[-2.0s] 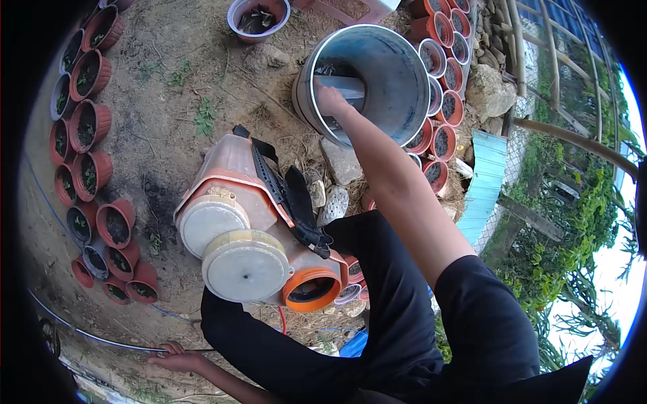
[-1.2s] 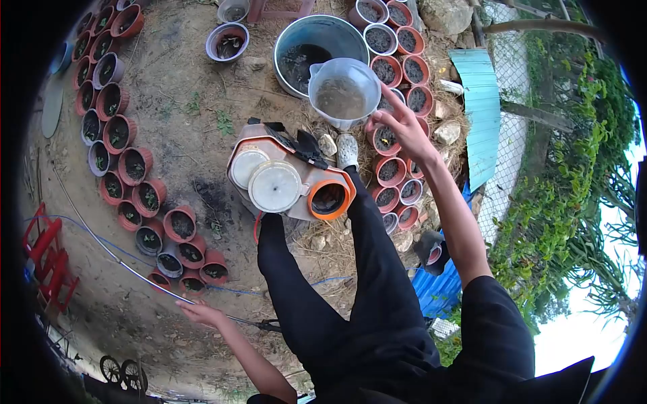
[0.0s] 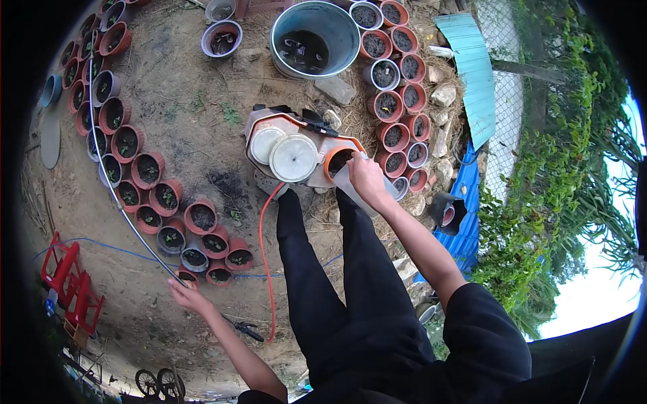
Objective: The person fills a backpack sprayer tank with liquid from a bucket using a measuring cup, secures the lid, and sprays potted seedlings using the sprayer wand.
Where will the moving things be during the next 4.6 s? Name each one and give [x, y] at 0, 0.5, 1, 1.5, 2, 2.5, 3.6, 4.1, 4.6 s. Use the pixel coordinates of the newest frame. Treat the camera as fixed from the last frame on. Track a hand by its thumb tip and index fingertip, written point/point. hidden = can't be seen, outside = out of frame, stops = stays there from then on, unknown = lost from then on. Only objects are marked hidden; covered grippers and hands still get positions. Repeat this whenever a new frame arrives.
clear plastic measuring cup: [362, 188] [355, 99] [299, 44] stops
round white tank lid: [293, 159] [293, 159] [293, 159] [308, 161] [342, 169] [342, 170] [342, 163] [343, 166] [344, 159]
metal sprayer wand: [136, 232] [128, 248] [133, 270] [134, 262] [138, 248] [144, 247] [179, 270] [178, 272] [178, 266]
left hand: [169, 280]/[174, 271] [171, 295]/[177, 284] [181, 308]/[186, 298] [186, 308]/[192, 297] [188, 300]/[195, 289] [196, 300]/[203, 286] [233, 313]/[239, 298] [236, 312]/[241, 299] [240, 309]/[244, 297]
right hand: [350, 163]/[356, 159] [346, 64]/[353, 65] [295, 74]/[307, 58] [301, 185]/[304, 138] [344, 189]/[332, 156] [356, 182]/[323, 171] [324, 178]/[361, 145] [336, 169]/[365, 179] [342, 154]/[369, 148]

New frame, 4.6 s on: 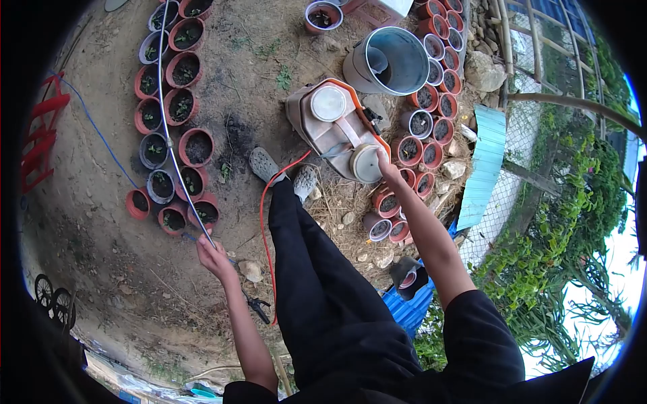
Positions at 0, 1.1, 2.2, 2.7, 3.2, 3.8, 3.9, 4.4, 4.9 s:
metal sprayer wand: [170, 146] [175, 139] [190, 146] [190, 147] [199, 139] [200, 141] [200, 142] [194, 143] [195, 144]
left hand: [200, 238]/[210, 230] [196, 223]/[201, 221] [208, 194]/[209, 192] [209, 197]/[210, 197] [207, 192]/[209, 192] [213, 193]/[212, 193] [214, 193]/[212, 193] [210, 196]/[210, 197] [209, 198]/[209, 199]
right hand: [376, 152]/[393, 164] [359, 65]/[369, 64] [298, 96]/[300, 94] [294, 93]/[294, 92] [294, 95]/[296, 94] [295, 99]/[297, 97] [296, 97]/[297, 94] [289, 98]/[293, 94] [288, 97]/[290, 93]

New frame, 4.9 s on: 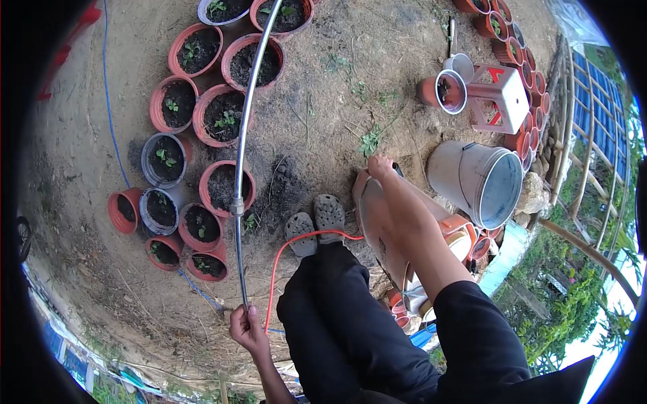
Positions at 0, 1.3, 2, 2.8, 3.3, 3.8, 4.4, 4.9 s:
metal sprayer wand: [238, 206] [246, 200] [233, 198] [84, 243] [122, 247] [139, 179] [513, 3] [601, 128]
left hand: [250, 309]/[247, 306] [262, 311]/[259, 309] [260, 324]/[257, 319] [222, 370]/[218, 351] [223, 350]/[220, 334] [231, 364]/[227, 343] [441, 319]/[402, 259] [572, 255]/[541, 231]
right hand: [369, 170]/[371, 164] [369, 175]/[368, 171] [363, 163]/[369, 153] [377, 171]/[378, 166] [371, 168]/[373, 164] [357, 159]/[369, 150] [460, 292]/[489, 285] [447, 310]/[469, 295]

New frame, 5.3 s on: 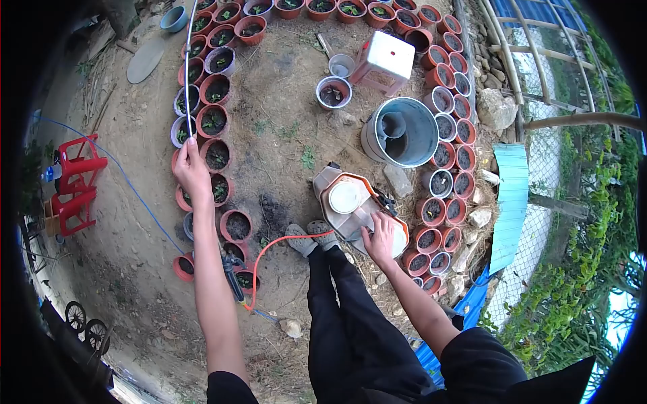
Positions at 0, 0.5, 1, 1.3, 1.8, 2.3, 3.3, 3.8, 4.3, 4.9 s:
round white tank lid: [392, 239] [392, 239] [413, 285] [391, 303] hidden hidden hidden hidden hidden hidden
orange and white backpack sprayer tank: [357, 209] [357, 209] [377, 235] [379, 237] [368, 220] [357, 221] [360, 205] [364, 205] [361, 215] [353, 233]
metal sprayer wand: [187, 91] [179, 84] [173, 78] [131, 61] [139, 27] outside outside outside outside outside
left hand: [190, 139]/[192, 136] [178, 123]/[189, 120] [157, 146]/[171, 142] [124, 126]/[132, 123] [127, 79]/[139, 83] [247, 5]/[253, 15] outside/[209, 2] outside/[173, 8] outside outside
right hand: [364, 228]/[376, 213] [353, 214]/[363, 220] [378, 243]/[390, 253] [377, 251]/[386, 255] [370, 228]/[372, 236] [356, 228]/[357, 239] [352, 205]/[351, 217] [362, 206]/[362, 218] [361, 220]/[358, 231] [357, 240]/[351, 250]

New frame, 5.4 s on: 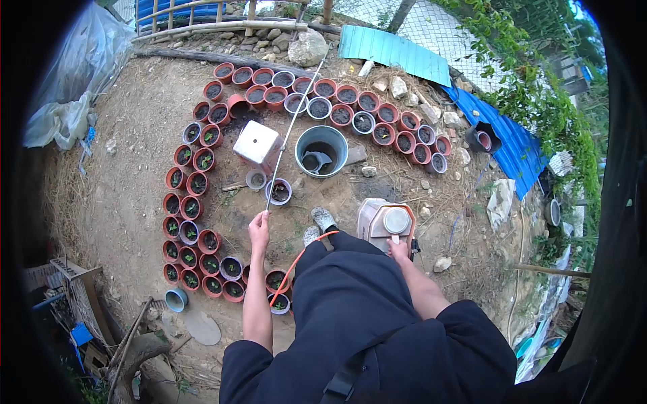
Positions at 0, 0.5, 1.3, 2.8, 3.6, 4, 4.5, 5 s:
orange and white backpack sprayer tank: [387, 228] [385, 256] [390, 292] [387, 270] [386, 267] [388, 276] [387, 274] [382, 244]
metal sprayer wand: [277, 167] [201, 181] [323, 178] [225, 163] [351, 193] [392, 206] [320, 167] [215, 189]
left hand: [266, 213]/[269, 212] [222, 224]/[224, 222] [307, 216]/[304, 216] [242, 207]/[241, 206] [324, 223]/[322, 221] [360, 220]/[356, 218] [297, 201]/[295, 200] [231, 225]/[230, 224]
right hand: [386, 240]/[390, 244] [382, 263]/[383, 268] [385, 299]/[381, 305] [385, 280]/[383, 287] [384, 279]/[384, 284] [384, 285]/[382, 291] [384, 283]/[382, 290] [381, 253]/[382, 257]

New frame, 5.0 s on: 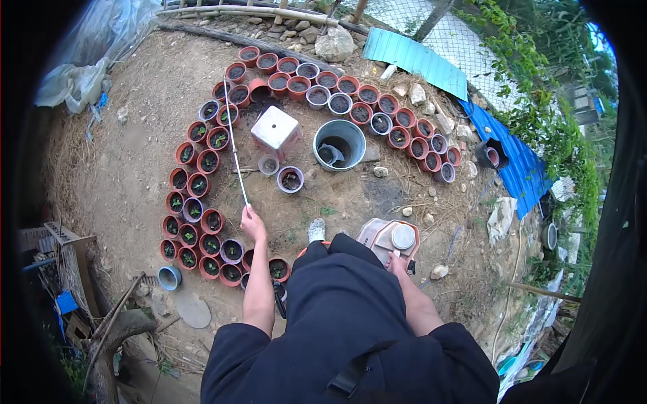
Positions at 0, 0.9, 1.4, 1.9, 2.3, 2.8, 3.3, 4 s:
orange and white backpack sprayer tank: [390, 243] [376, 188] [384, 189] [383, 192] [380, 197] [383, 202] [392, 203] [398, 210]
metal sprayer wand: [238, 167] [266, 198] [241, 252] [252, 293] [271, 250] [261, 268] [270, 349] [332, 323]
left hand: [248, 205]/[247, 204] [284, 235]/[283, 234] [279, 272]/[275, 271] [293, 304]/[291, 301] [300, 278]/[300, 276] [296, 291]/[295, 287] [305, 348]/[302, 343] [368, 327]/[365, 321]
right hand: [389, 251]/[389, 256] [387, 198]/[391, 195] [394, 198]/[397, 196] [391, 200]/[395, 198] [390, 204]/[394, 203] [393, 209]/[397, 207] [399, 207]/[403, 208] [412, 212]/[412, 208]

